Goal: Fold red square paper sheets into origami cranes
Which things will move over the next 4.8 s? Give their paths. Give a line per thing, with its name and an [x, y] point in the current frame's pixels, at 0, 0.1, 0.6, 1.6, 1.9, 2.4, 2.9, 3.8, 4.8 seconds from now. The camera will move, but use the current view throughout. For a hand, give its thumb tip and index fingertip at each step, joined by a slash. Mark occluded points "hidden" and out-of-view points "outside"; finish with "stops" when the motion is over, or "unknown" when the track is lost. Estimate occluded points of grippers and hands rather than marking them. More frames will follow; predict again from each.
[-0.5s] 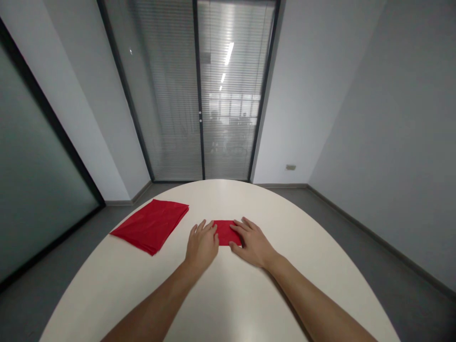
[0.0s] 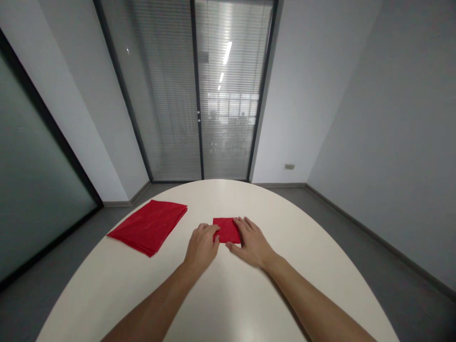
left hand: [216, 236]/[222, 229] [215, 235]/[222, 228] [212, 235]/[221, 231] [225, 242]/[227, 234] [224, 240]/[226, 237] [220, 234]/[225, 237] [222, 239]/[229, 237] [222, 244]/[232, 239] [219, 240]/[225, 232]
right hand: [229, 244]/[235, 219] [228, 244]/[234, 219] [228, 246]/[232, 224] [237, 244]/[230, 232] [237, 231]/[235, 238] [237, 233]/[235, 234] [241, 230]/[235, 228] [232, 244]/[229, 232] [243, 235]/[229, 232]

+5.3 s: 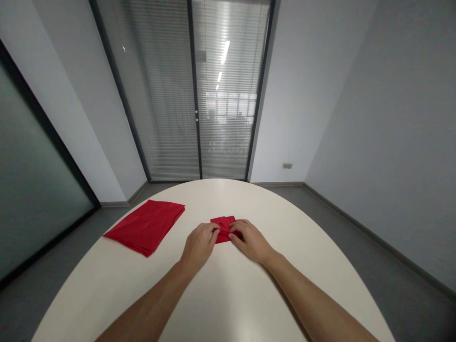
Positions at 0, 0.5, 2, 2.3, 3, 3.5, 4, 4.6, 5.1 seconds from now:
left hand: [216, 230]/[219, 230] [212, 230]/[217, 226] [224, 246]/[225, 231] [224, 246]/[226, 228] [225, 247]/[226, 230] [223, 244]/[226, 231] [222, 242]/[226, 229] [224, 244]/[226, 228] [224, 241]/[222, 221]
right hand: [231, 235]/[229, 236] [233, 237]/[226, 237] [231, 251]/[226, 229] [230, 251]/[225, 227] [231, 244]/[225, 226] [228, 247]/[225, 227] [229, 249]/[226, 225] [233, 236]/[227, 224] [232, 234]/[229, 218]

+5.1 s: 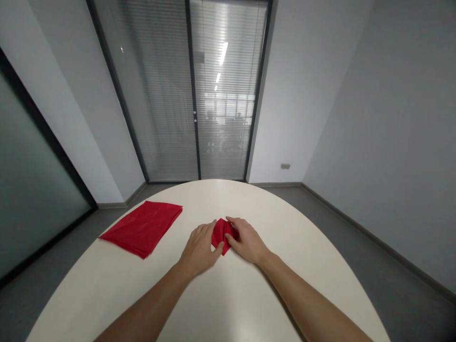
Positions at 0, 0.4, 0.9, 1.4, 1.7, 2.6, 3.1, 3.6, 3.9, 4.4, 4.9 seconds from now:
folded red origami paper: [222, 235] [222, 236] [221, 235] [222, 235] [221, 235] [223, 237] [224, 241] [224, 244] [225, 246] [222, 247] [223, 251]
left hand: [220, 242]/[219, 222] [219, 241]/[218, 221] [218, 241]/[217, 221] [218, 240]/[217, 221] [215, 239]/[215, 219] [211, 228]/[210, 231] [210, 232]/[212, 232] [212, 233]/[213, 233] [214, 234]/[216, 233] [210, 232]/[211, 229] [215, 230]/[213, 226]
right hand: [229, 235]/[226, 219] [231, 234]/[227, 228] [233, 238]/[230, 233] [237, 240]/[228, 233] [234, 237]/[229, 234] [232, 226]/[233, 230] [232, 231]/[232, 231] [229, 230]/[231, 232] [230, 228]/[234, 233] [229, 230]/[232, 232] [226, 235]/[224, 228]

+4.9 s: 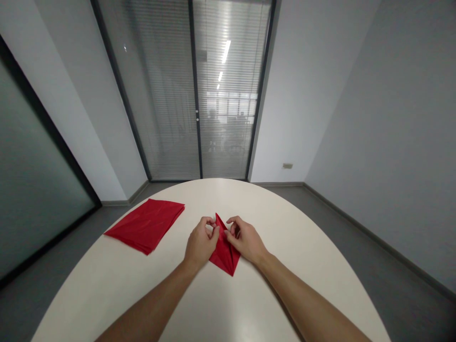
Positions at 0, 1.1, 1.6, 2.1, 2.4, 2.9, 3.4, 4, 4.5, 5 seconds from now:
folded red origami paper: [224, 248] [228, 253] [232, 257] [229, 254] [229, 253] [228, 248] [226, 245] stops
left hand: [217, 228]/[215, 224] [225, 240]/[228, 236] [229, 251]/[235, 237] [225, 246]/[232, 240] [228, 246]/[230, 244] [221, 240]/[224, 243] [218, 234]/[218, 236] [216, 238]/[221, 237] [216, 239]/[221, 237] [223, 239]/[225, 238]
right hand: [228, 233]/[226, 226] [232, 234]/[226, 232] [239, 228]/[231, 219] [242, 230]/[234, 229] [243, 231]/[234, 229] [243, 230]/[237, 229] stops

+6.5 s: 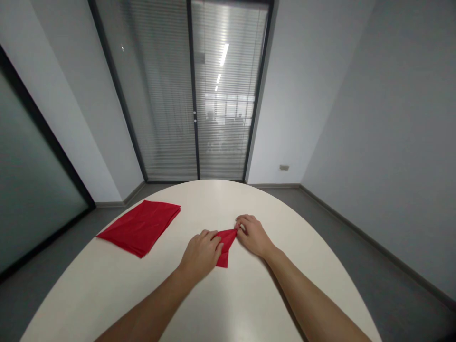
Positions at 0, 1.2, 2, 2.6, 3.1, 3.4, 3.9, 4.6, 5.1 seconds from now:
folded red origami paper: [223, 246] [223, 246] [224, 245] [225, 244] [221, 239] [221, 238] [221, 236] [219, 233] [219, 231]
left hand: [220, 242]/[222, 242] [219, 244]/[223, 240] [223, 245]/[225, 240] [224, 246]/[226, 238] [220, 247]/[222, 233] [221, 249]/[223, 232] [220, 243]/[218, 236] [221, 243]/[220, 237] [220, 244]/[222, 239]
right hand: [240, 229]/[236, 230] [240, 222]/[242, 228] [244, 225]/[241, 226] [246, 223]/[250, 214] [228, 234]/[224, 226] [227, 236]/[222, 226] [227, 236]/[225, 223] [226, 240]/[222, 230] [230, 240]/[220, 236]

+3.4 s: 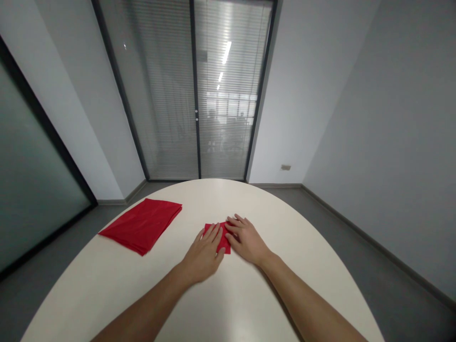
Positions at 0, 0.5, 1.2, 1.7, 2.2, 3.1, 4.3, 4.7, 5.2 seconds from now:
folded red origami paper: [222, 237] [223, 235] [221, 232] [220, 231] stops
left hand: [222, 249]/[224, 231] [221, 242]/[220, 235] [222, 243]/[222, 236] [222, 243]/[223, 238] [217, 240]/[220, 234] [209, 222]/[207, 219] [218, 243]/[221, 235] stops
right hand: [229, 235]/[224, 225] [229, 235]/[226, 222] [228, 239]/[223, 229] [231, 239]/[221, 236] [227, 235]/[223, 236] [237, 217]/[238, 218] [226, 246]/[223, 231] [230, 235]/[230, 240] [228, 238]/[227, 240]

